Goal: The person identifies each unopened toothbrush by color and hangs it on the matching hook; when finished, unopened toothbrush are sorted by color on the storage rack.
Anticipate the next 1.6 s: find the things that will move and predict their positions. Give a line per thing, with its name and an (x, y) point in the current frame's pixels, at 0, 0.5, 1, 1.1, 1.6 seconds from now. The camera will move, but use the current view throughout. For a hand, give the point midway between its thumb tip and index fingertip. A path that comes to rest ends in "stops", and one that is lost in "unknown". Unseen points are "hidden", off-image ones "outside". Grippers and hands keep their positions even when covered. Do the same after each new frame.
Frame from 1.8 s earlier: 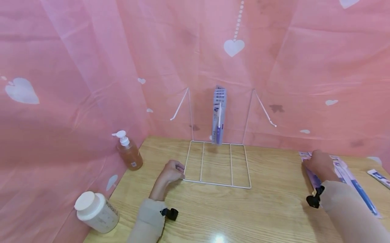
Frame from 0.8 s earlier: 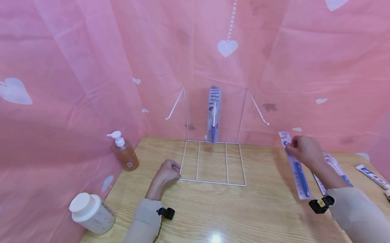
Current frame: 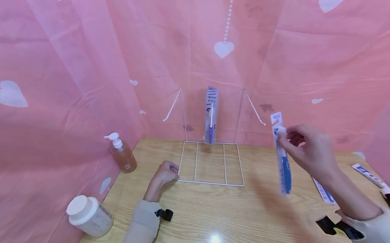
packaged blue toothbrush: (282, 155) (271, 157) (259, 146) (257, 144) (246, 127)
right hand: (288, 137) (277, 140) (268, 133) (266, 130) (258, 115)

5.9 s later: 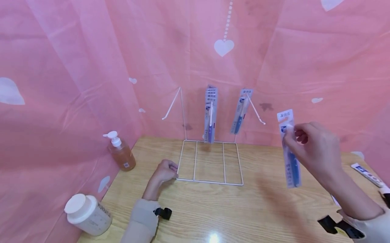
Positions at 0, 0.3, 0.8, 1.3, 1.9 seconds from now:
packaged blue toothbrush: (290, 150) (280, 151) (269, 150) (257, 142) (246, 123)
right hand: (296, 134) (288, 136) (275, 136) (265, 129) (257, 113)

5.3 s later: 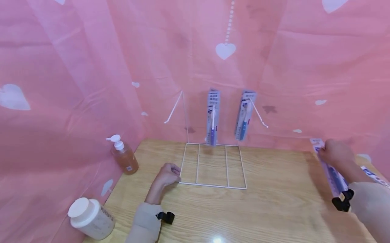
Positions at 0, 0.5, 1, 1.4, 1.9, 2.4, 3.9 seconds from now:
packaged blue toothbrush: (328, 170) (315, 156) (297, 149) (284, 154) (273, 153) (267, 152) (244, 119)
right hand: (332, 153) (317, 136) (300, 131) (289, 136) (280, 139) (273, 137) (269, 120)

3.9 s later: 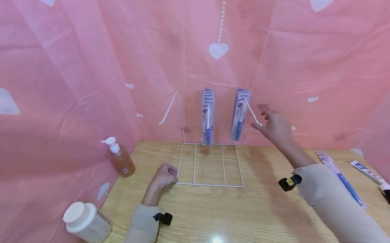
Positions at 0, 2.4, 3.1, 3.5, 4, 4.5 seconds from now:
packaged blue toothbrush: (339, 177) hidden (299, 143) (280, 150) (264, 152) (248, 135)

